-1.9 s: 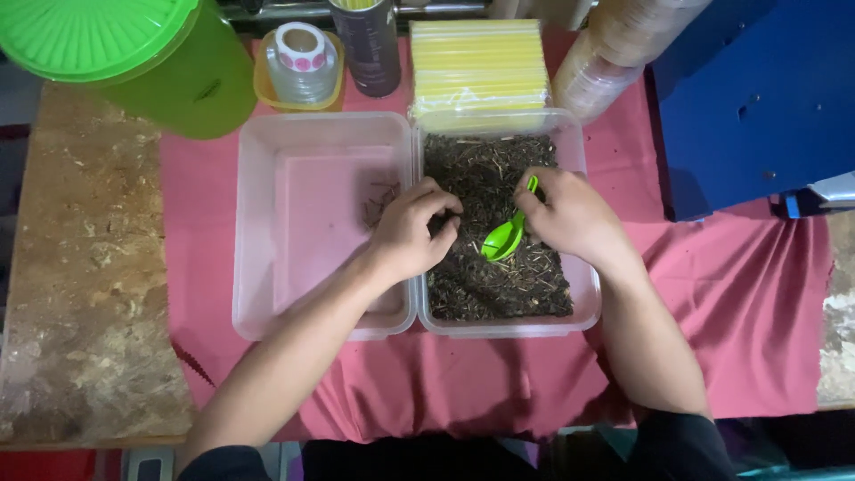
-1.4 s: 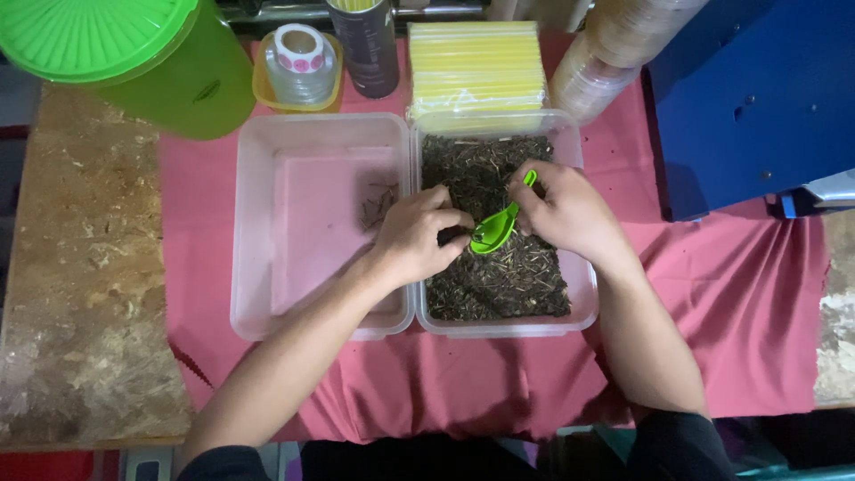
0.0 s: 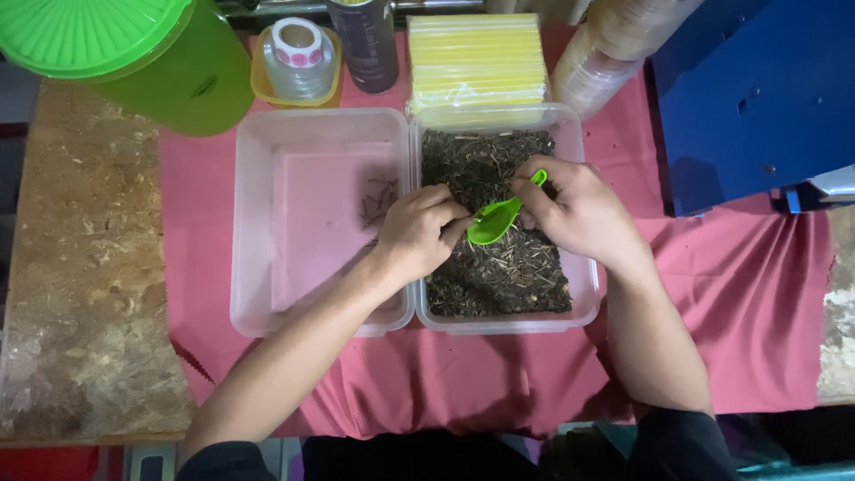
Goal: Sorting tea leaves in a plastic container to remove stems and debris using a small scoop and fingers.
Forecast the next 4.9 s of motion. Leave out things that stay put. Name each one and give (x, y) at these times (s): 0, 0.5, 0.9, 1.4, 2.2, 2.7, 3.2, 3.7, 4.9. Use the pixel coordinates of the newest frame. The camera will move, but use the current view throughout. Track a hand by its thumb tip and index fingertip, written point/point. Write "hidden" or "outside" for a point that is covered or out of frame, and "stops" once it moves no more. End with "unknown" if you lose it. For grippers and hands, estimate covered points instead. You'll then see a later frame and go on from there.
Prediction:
small green plastic scoop: (500, 216) (512, 207) (510, 205) (515, 205) (517, 245) (502, 220) (507, 217) (506, 213) (508, 208)
thin brown tea stem: (474, 219) (473, 213) (469, 209) (451, 199) hidden hidden hidden hidden hidden
left hand: (468, 218)/(464, 218) (468, 209)/(462, 216) (466, 204)/(455, 212) (443, 200)/(436, 208) (455, 225)/(456, 220) (465, 231)/(470, 215) (469, 223)/(472, 215) (467, 225)/(471, 205) (463, 223)/(462, 219)
right hand: (521, 184)/(518, 197) (534, 179)/(528, 184) (532, 179)/(523, 181) (536, 178)/(528, 178) (514, 204)/(529, 208) (512, 182)/(519, 193) (517, 181)/(520, 198) (523, 176)/(513, 189) (523, 181)/(526, 197)

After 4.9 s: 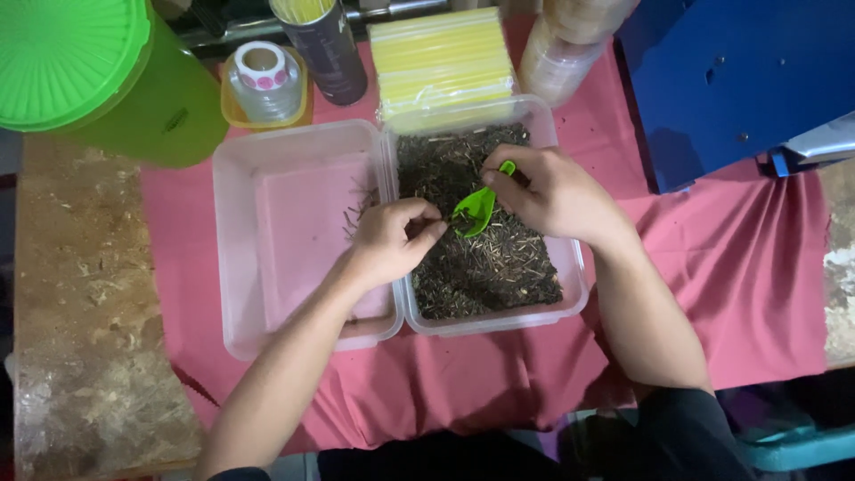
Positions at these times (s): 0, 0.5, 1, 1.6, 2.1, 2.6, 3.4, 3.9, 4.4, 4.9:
small green plastic scoop: (478, 207) (482, 200) (483, 195) (496, 210) (517, 243) (486, 213) (496, 223) (485, 202) (479, 200) (484, 193)
thin brown tea stem: (448, 220) (444, 219) (444, 215) (371, 246) hidden hidden hidden hidden hidden hidden
left hand: (442, 225)/(441, 221) (440, 224)/(441, 218) (440, 214)/(444, 213) (362, 241)/(349, 249) (445, 203)/(447, 195) (444, 205)/(442, 198) (442, 205)/(446, 199) (445, 209)/(444, 215) (451, 206)/(443, 213) (448, 206)/(444, 208)
right hand: (490, 179)/(495, 194) (497, 182)/(491, 187) (499, 182)/(489, 179) (508, 177)/(515, 190) (515, 207)/(528, 219) (501, 167)/(505, 191) (497, 182)/(509, 197) (508, 160)/(500, 183) (501, 167)/(490, 179) (504, 169)/(493, 172)

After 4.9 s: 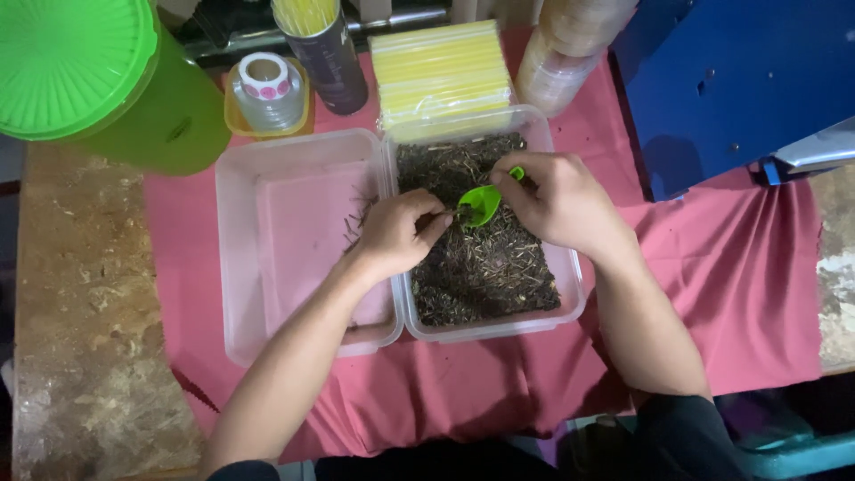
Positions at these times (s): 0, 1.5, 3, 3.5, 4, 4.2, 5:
small green plastic scoop: (482, 202) (477, 191) (513, 236) (489, 243) (483, 234) (483, 228) (479, 209)
right hand: (501, 179)/(491, 182) (496, 184)/(487, 175) (518, 197)/(528, 210) (491, 200)/(505, 223) (489, 194)/(495, 216) (495, 187)/(493, 208) (502, 177)/(490, 188)

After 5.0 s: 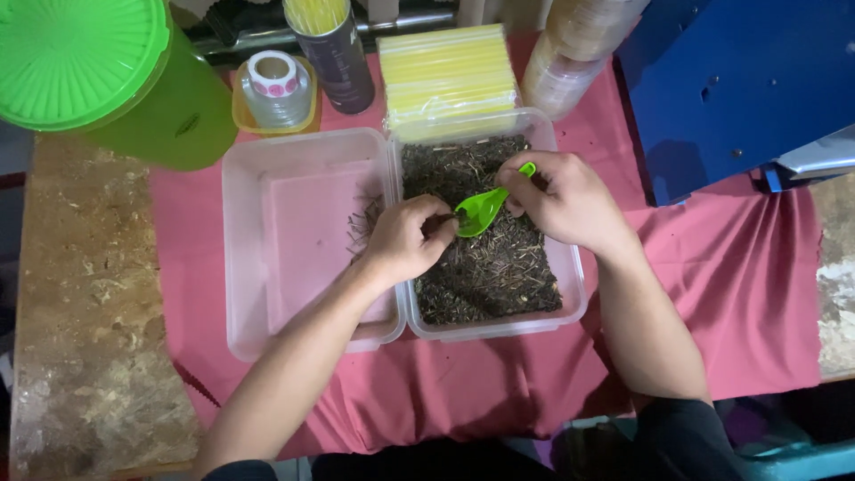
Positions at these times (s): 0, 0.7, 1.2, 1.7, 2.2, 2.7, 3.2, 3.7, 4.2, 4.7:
small green plastic scoop: (485, 208) (491, 203) (488, 204) (495, 193) (488, 202) (484, 204) (485, 198) (484, 207) (510, 238) (493, 209)
left hand: (459, 223)/(452, 217) (450, 210)/(451, 212) (459, 218)/(455, 217) (454, 216)/(456, 217) (455, 222)/(459, 220) (455, 220)/(456, 219) (451, 217)/(454, 211) (374, 234)/(378, 232) (441, 225)/(442, 222) (447, 211)/(443, 209)
right hand: (509, 177)/(496, 188) (518, 172)/(506, 184) (515, 171)/(502, 185) (513, 186)/(504, 182) (504, 191)/(494, 185) (499, 196)/(496, 187) (504, 188)/(496, 180) (503, 196)/(495, 190) (515, 205)/(520, 214) (510, 179)/(506, 187)

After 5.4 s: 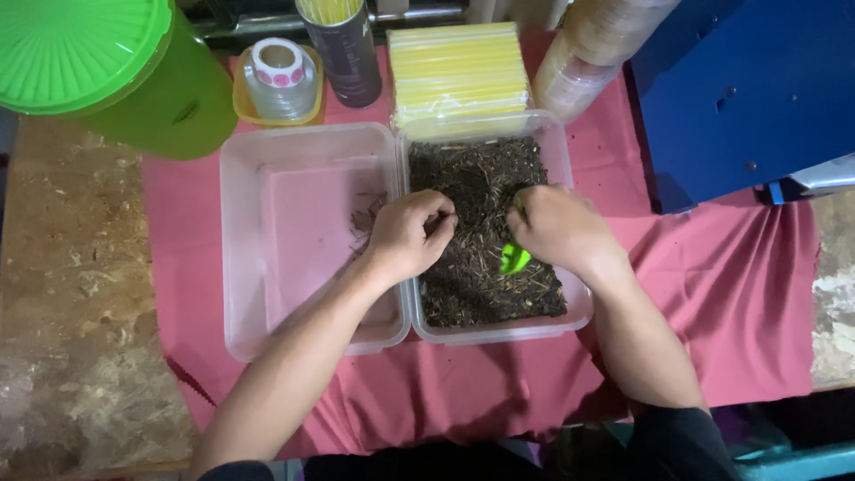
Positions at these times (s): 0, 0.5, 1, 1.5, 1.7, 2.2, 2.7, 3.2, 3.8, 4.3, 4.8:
small green plastic scoop: (516, 255) (500, 218) (492, 209) (488, 210) (486, 210) (493, 201) (499, 195) (499, 194) (500, 192) (499, 193) (487, 201)
left hand: (452, 213)/(455, 212) (450, 208)/(452, 209) (452, 214)/(455, 205) (458, 219)/(456, 212) (456, 216)/(454, 215) (453, 211)/(449, 207) (450, 211)/(451, 209) (449, 217)/(448, 221) (443, 213)/(442, 214) (439, 210)/(440, 219) (391, 228)/(384, 233)
right hand: (512, 212)/(524, 230) (515, 186)/(510, 201) (504, 182)/(497, 190) (499, 186)/(493, 193) (498, 188)/(489, 193) (507, 177)/(499, 187) (518, 173)/(509, 178) (516, 174)/(505, 178) (523, 170)/(510, 174) (526, 165)/(514, 173) (517, 168)/(504, 180)

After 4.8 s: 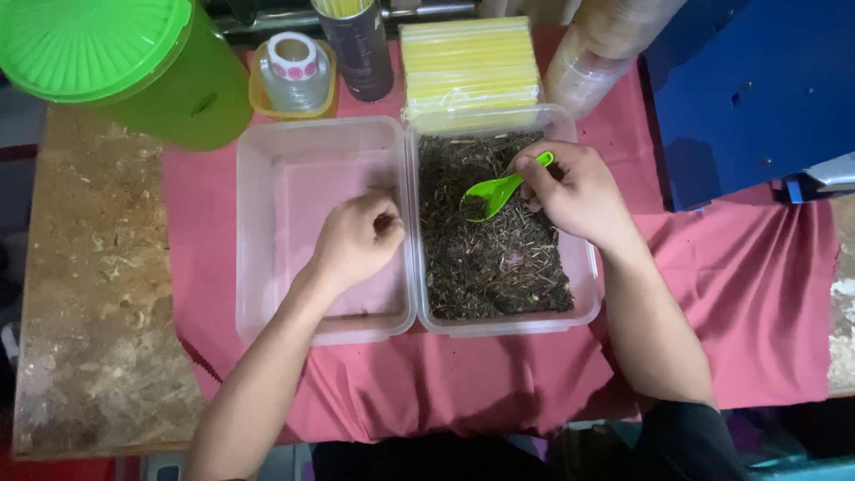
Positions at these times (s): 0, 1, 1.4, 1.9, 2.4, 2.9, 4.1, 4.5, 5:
thin brown tea stem: hidden hidden hidden hidden hidden hidden (468, 194) (460, 199) (460, 211)
left hand: (400, 219)/(394, 225) (464, 205)/(461, 210) (455, 205)/(456, 209) (408, 226)/(403, 226) (465, 231)/(476, 222) (473, 227)/(468, 226) (459, 195)/(461, 199) (458, 201)/(459, 194) (455, 215)/(458, 204)
right hand: (526, 161)/(513, 173) (535, 153)/(522, 164) (543, 151)/(529, 163) (532, 166)/(520, 174) (519, 176)/(511, 189) (517, 174)/(507, 186) (533, 164)/(521, 164) (533, 169)/(522, 170) (523, 173)/(511, 175)

